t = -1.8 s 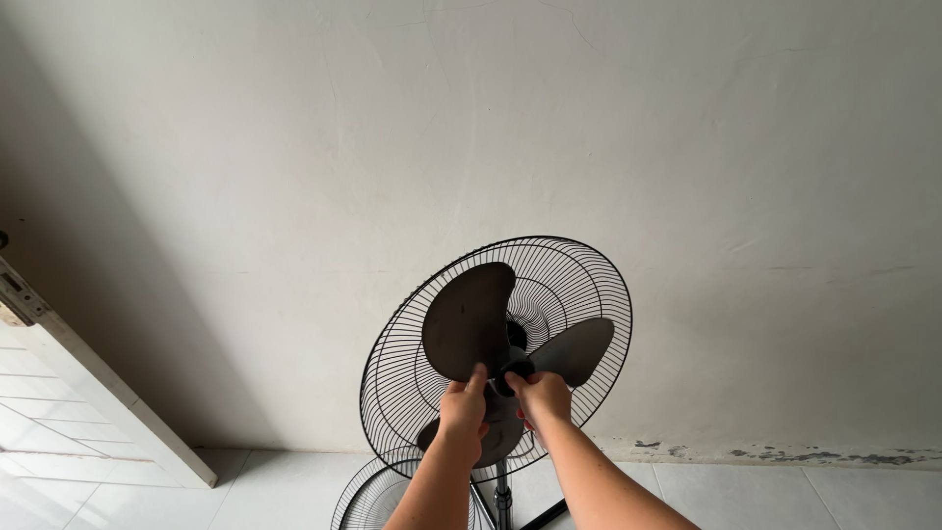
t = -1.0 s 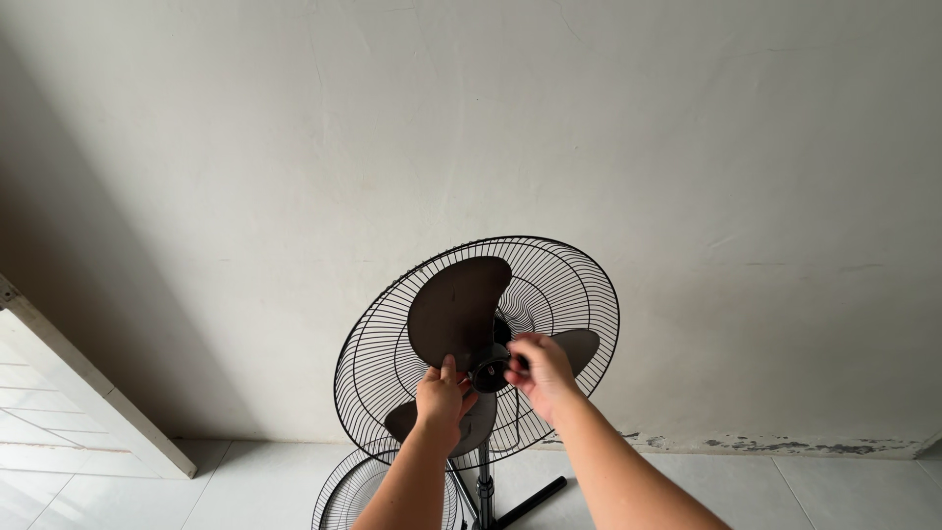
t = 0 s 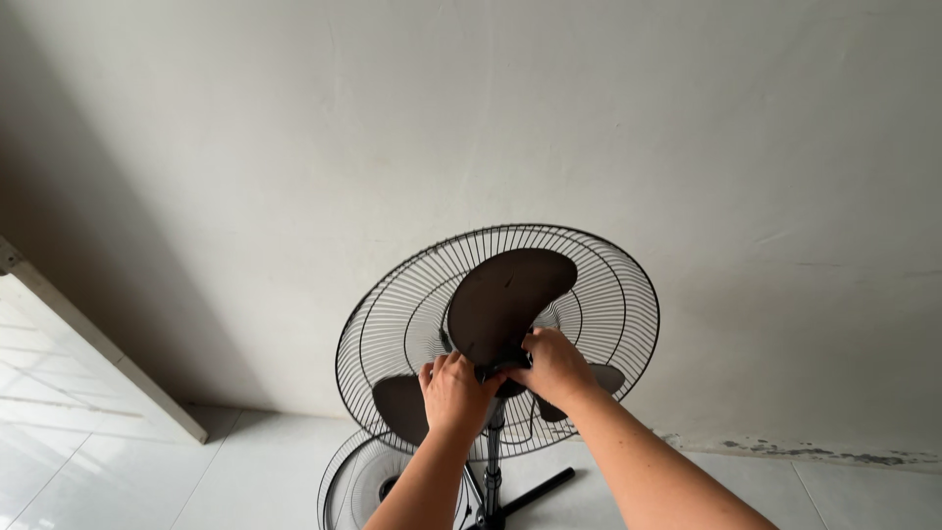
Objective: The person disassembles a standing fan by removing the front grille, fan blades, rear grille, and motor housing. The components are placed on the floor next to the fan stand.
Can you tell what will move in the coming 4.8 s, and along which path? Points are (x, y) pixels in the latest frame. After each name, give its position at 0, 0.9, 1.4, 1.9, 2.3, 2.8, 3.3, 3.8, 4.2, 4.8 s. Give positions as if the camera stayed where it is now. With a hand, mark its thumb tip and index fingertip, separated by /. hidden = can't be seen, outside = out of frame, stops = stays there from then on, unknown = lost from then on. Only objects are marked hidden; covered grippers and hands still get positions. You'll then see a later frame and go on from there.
black three-blade fan propeller: (500, 372) (500, 364) (493, 376) (366, 458) (177, 503) (45, 529) (62, 465) (96, 392) (216, 380) (327, 407)
small black blade cap nut: hidden hidden hidden (455, 344) (343, 380) (290, 384) (271, 366) (285, 348) (340, 381) (398, 426)
left hand: (503, 376)/(481, 361) (508, 378)/(486, 367) (491, 393)/(461, 376) (358, 481)/(335, 460) outside/(157, 501) outside (35, 479)/(37, 491) (78, 397)/(83, 410) (201, 383)/(199, 400) (321, 405)/(305, 428)
right hand: (505, 371)/(510, 349) (510, 368)/(521, 343) (498, 389)/(520, 357) (442, 307)/(426, 357) (297, 365)/(293, 398) (252, 386)/(243, 391) (234, 352)/(223, 366) (270, 332)/(262, 338) (333, 370)/(327, 370) (395, 417)/(393, 414)

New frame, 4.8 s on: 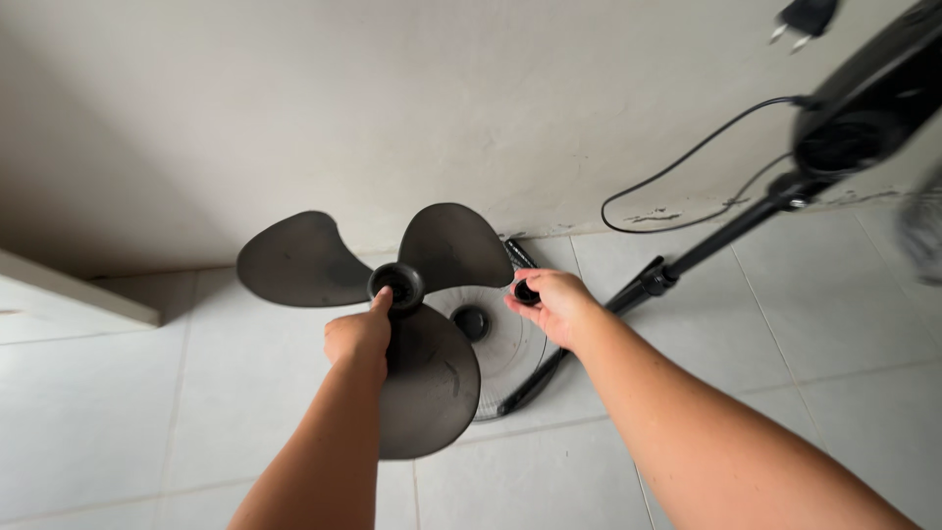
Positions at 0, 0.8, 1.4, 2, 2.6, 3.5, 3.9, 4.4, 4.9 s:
black three-blade fan propeller: (396, 289) (450, 322) (472, 324) stops
small black blade cap nut: (527, 291) (508, 313) (494, 338) (426, 310) hidden hidden hidden hidden hidden
black wire rear fan grille: (923, 228) (923, 228) (923, 228) (923, 228) (923, 228) (923, 228) (923, 228) (923, 228) outside
left hand: (390, 287)/(365, 330) (447, 328)/(433, 349) (472, 333)/(476, 327) (400, 318)/(411, 331) (263, 130)/(274, 185) unknown
right hand: (529, 279)/(516, 275) (509, 304)/(501, 302) (496, 331)/(492, 327) (490, 315)/(497, 313) (400, 156)/(441, 203) unknown

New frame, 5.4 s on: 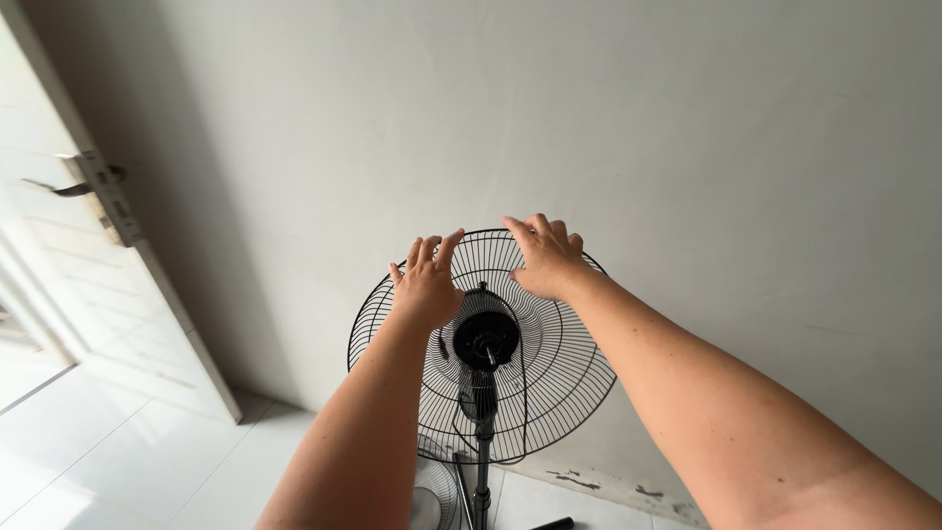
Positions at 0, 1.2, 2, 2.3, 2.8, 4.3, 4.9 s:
left hand: (454, 297)/(459, 234) (505, 343)/(481, 352) (507, 335)/(491, 360) (508, 333)/(493, 363) (517, 339)/(507, 363) (519, 341)/(493, 357) (513, 340)/(478, 352)
right hand: (513, 277)/(507, 222) (525, 290)/(505, 237) (532, 290)/(514, 236) (533, 289)/(516, 236) (544, 292)/(526, 235) (547, 296)/(526, 239) (555, 298)/(529, 243)

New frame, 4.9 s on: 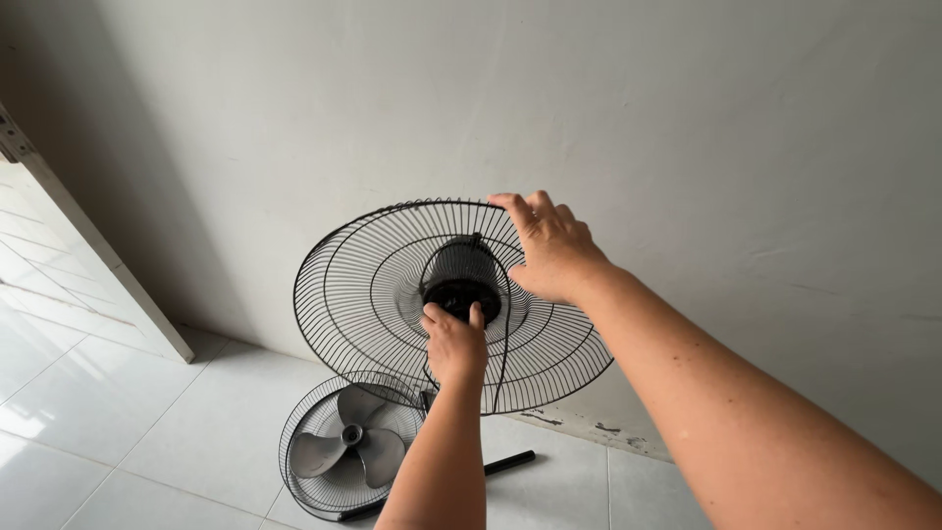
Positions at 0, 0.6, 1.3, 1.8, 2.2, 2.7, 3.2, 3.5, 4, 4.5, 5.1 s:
left hand: (476, 307)/(437, 318) (461, 294)/(441, 320) (465, 297)/(446, 322) (462, 295)/(430, 315) (440, 317)/(461, 330) (433, 316)/(440, 337) (424, 311)/(449, 324) (423, 309)/(439, 331) (409, 315)/(417, 333) (422, 302)/(423, 334) (414, 310)/(413, 334)

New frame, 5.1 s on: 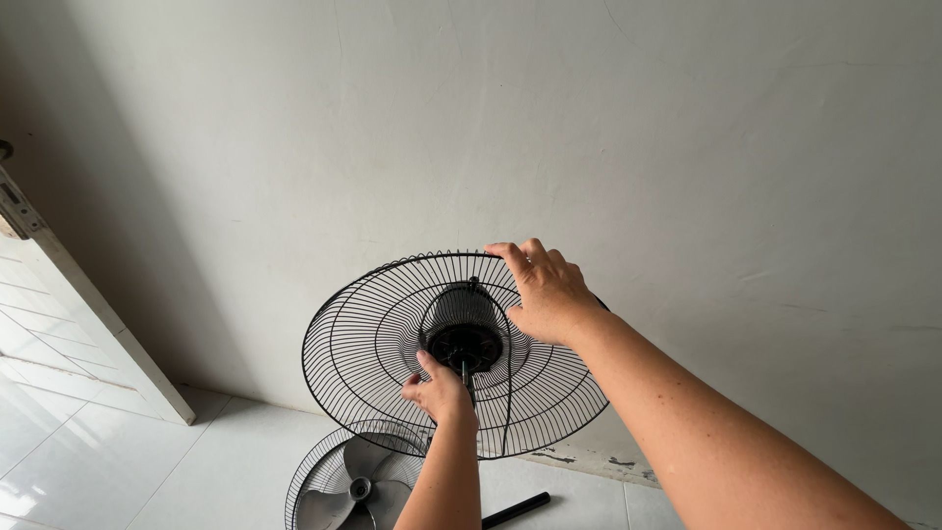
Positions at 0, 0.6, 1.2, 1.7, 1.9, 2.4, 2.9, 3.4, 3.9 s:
left hand: (421, 354)/(420, 378) (422, 352)/(439, 368) (463, 349)/(442, 369) (432, 358)/(458, 373) (442, 346)/(465, 364) (445, 345)/(446, 370) (457, 347)/(443, 362) (442, 350)/(465, 366) (445, 348)/(455, 365)

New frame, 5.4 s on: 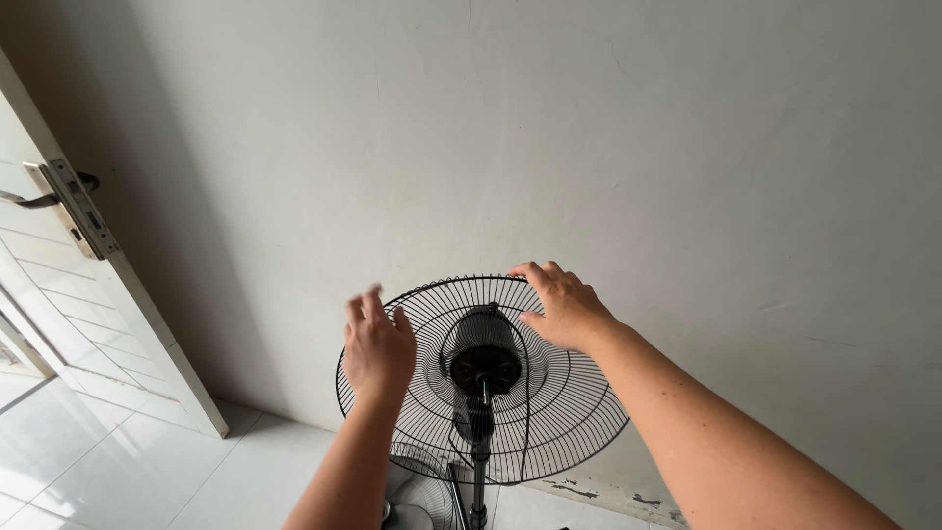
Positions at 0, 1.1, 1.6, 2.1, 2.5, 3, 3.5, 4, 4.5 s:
black wire rear fan grille: (483, 374) (481, 393) (489, 424) (488, 456) (457, 457) (387, 487) (309, 503) (275, 423) (234, 402)
black plastic grille lock ring: hidden hidden hidden (399, 362) (407, 368) (325, 444) (259, 493) (234, 445) (185, 418)
left hand: (398, 308)/(379, 296) (359, 314)/(374, 313) (371, 322)/(375, 323) (381, 343)/(393, 327) (392, 367)/(392, 357) (316, 453)/(319, 447) (244, 508)/(244, 507) (226, 458)/(232, 453) (150, 440)/(130, 411)
right hand: (526, 317)/(516, 274) (561, 291)/(545, 293) (559, 298)/(563, 304) (560, 311)/(569, 321) (546, 321)/(558, 321) (495, 345)/(499, 350) (446, 363)/(452, 376) (431, 339)/(432, 357) (383, 336)/(386, 355)

